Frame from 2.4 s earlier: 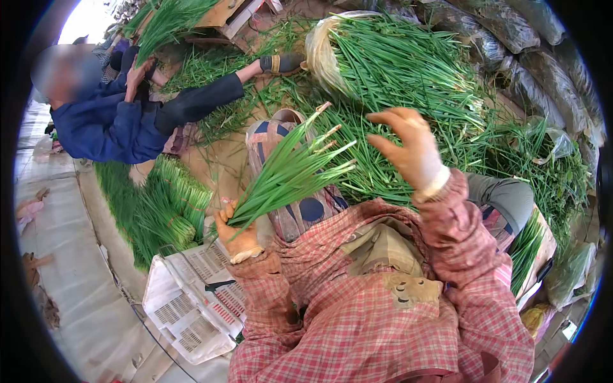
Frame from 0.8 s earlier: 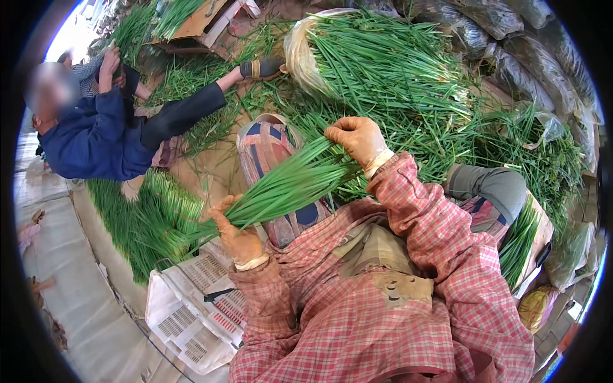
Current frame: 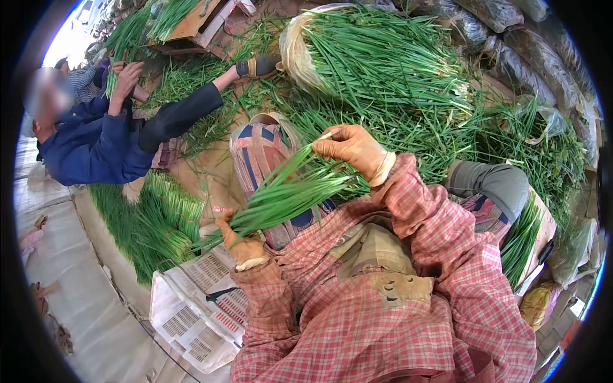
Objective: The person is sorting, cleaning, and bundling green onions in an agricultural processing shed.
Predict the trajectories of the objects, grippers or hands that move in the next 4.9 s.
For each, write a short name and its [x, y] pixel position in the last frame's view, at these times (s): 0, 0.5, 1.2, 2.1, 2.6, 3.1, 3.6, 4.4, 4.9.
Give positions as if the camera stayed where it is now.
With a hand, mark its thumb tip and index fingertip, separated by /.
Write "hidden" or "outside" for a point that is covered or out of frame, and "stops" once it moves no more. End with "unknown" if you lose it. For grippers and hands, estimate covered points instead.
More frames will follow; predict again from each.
small bunch of green onions: [285, 194] [292, 198] [285, 202] [291, 206] [286, 200] [281, 195] [279, 191] [282, 195] [443, 137]
left hand: [214, 218]/[227, 209] [213, 224]/[228, 213] [219, 229]/[234, 217] [224, 233]/[239, 222] [238, 238]/[250, 225] [215, 229]/[229, 215] [229, 223]/[238, 212] [220, 234]/[232, 218] [387, 263]/[395, 233]
right hand: [316, 147]/[315, 149] [436, 126]/[435, 128] [330, 175]/[348, 164] [336, 169]/[337, 168] [360, 192]/[362, 176] [331, 170]/[329, 170] [422, 158]/[424, 142] [335, 216]/[329, 220] [433, 157]/[411, 146]

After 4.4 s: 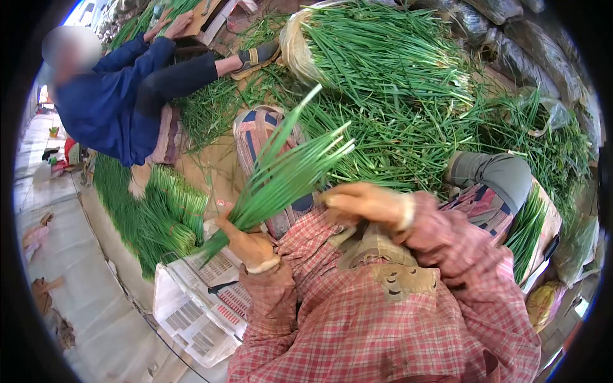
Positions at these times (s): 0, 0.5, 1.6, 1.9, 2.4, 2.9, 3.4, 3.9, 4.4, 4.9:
small bunch of green onions: [280, 182] [433, 116] [444, 165] [448, 167] [444, 164] [462, 177] [448, 183] [474, 189] [457, 190] [456, 200]
left hand: [218, 220]/[230, 205] [380, 246]/[387, 214] [390, 141]/[382, 134] [429, 165]/[438, 130] [423, 150]/[424, 145] [294, 110]/[276, 98] [406, 160]/[398, 156] [329, 133]/[317, 91] [448, 171]/[447, 157] [322, 86]/[318, 105]
right hand: [328, 199]/[324, 206] [423, 135]/[400, 125] [441, 181]/[425, 185] [446, 187]/[426, 184] [440, 189]/[425, 185] [457, 200]/[442, 203] [442, 205]/[428, 208] [474, 207]/[453, 211] [451, 212]/[431, 220] [450, 224]/[431, 230]

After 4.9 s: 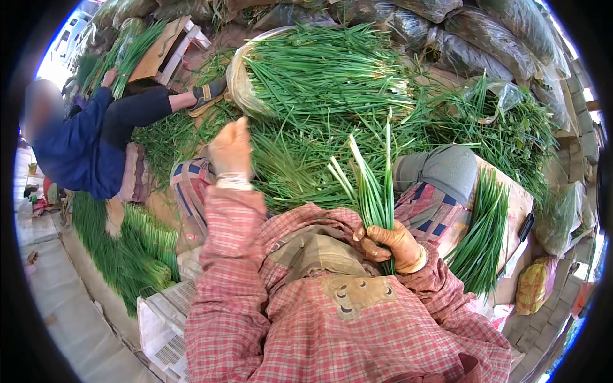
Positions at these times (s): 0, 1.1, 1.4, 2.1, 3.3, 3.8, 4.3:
small bunch of green onions: [376, 203] [312, 173] [249, 131] [522, 201] hidden hidden hidden
left hand: [242, 120]/[243, 138] [222, 104]/[232, 115] [143, 92]/[150, 103] [511, 111]/[505, 88] [290, 154]/[292, 143] [325, 154]/[325, 146] [332, 147]/[327, 142]
right hand: [371, 227]/[356, 235] [440, 73]/[418, 52] [482, 146]/[470, 135] [513, 230]/[531, 207] [346, 201]/[351, 182] [370, 73]/[369, 47] [364, 83]/[362, 56]

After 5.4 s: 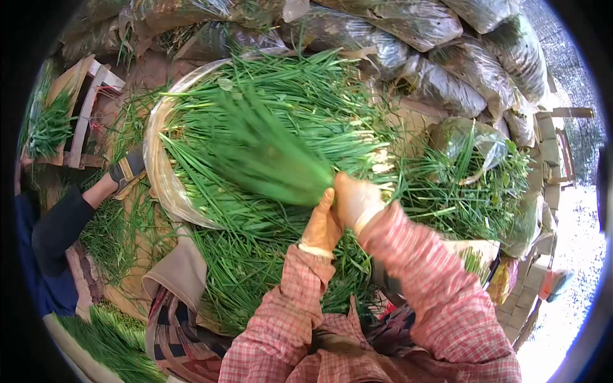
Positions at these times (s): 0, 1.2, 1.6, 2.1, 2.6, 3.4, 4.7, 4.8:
thick bunch of green onions: [273, 158] [271, 254] [278, 274] [345, 232] [320, 345] outside outside outside
left hand: [327, 195]/[337, 186] [309, 291]/[315, 281] [308, 312]/[319, 303] [323, 328]/[310, 312] outside/[266, 337] outside unknown
right hand: [338, 194]/[346, 183] [322, 283]/[318, 280] [334, 282]/[325, 280] [329, 331]/[331, 278] outside/[335, 373] [380, 316]/[379, 273] [355, 253]/[354, 247] [345, 267]/[340, 235]

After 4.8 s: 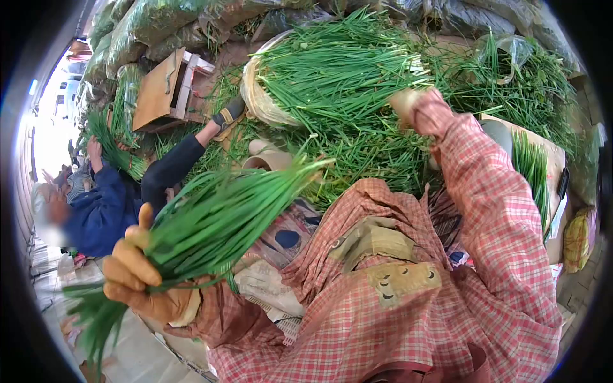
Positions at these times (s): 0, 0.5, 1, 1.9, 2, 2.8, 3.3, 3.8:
thick bunch of green onions: [218, 222] [262, 189] [256, 214] [249, 213] [258, 209] [254, 211] [256, 214] [263, 212]
left hand: [105, 286]/[139, 286] [157, 218]/[171, 229] [192, 263]/[205, 262] [180, 263]/[192, 262] [191, 261]/[203, 261] [195, 261]/[207, 264] [203, 259]/[212, 258] [205, 263]/[215, 264]
right hand: [390, 127]/[382, 103] [327, 134]/[305, 171] [403, 119]/[405, 121] [308, 91]/[310, 102] [337, 79]/[333, 89] [249, 174]/[250, 162] [301, 133]/[307, 149] [332, 159]/[326, 144]

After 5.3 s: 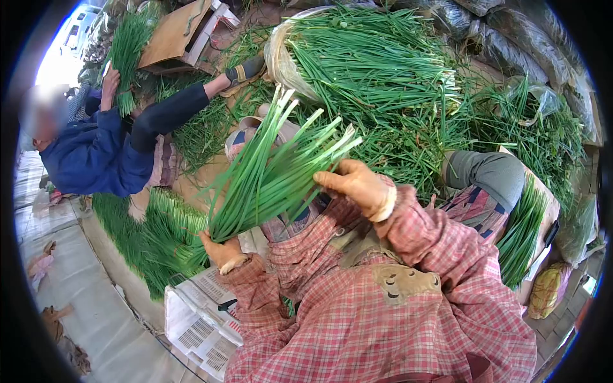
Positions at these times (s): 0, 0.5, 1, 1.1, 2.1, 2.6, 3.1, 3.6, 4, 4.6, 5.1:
thick bunch of green onions: [268, 180] [267, 181] [268, 170] [269, 169] [269, 175] [271, 179] [269, 169] [274, 170] [284, 177] stops
left hand: [199, 231]/[210, 219] [210, 222]/[212, 216] [235, 220]/[225, 214] [234, 220]/[227, 212] [234, 226]/[222, 217] [227, 227]/[221, 222] [225, 224]/[228, 215] [223, 221]/[232, 209] [214, 224]/[226, 223] [213, 228]/[228, 234] [217, 232]/[230, 214]
right hand: [318, 175]/[317, 178] [395, 136]/[390, 113] [428, 120]/[431, 110] [358, 151]/[361, 121] [342, 163]/[355, 129] [437, 130]/[430, 139] [298, 206]/[295, 199] [330, 162]/[328, 124] [373, 291]/[363, 289] [342, 173]/[353, 159] [418, 253]/[406, 244]

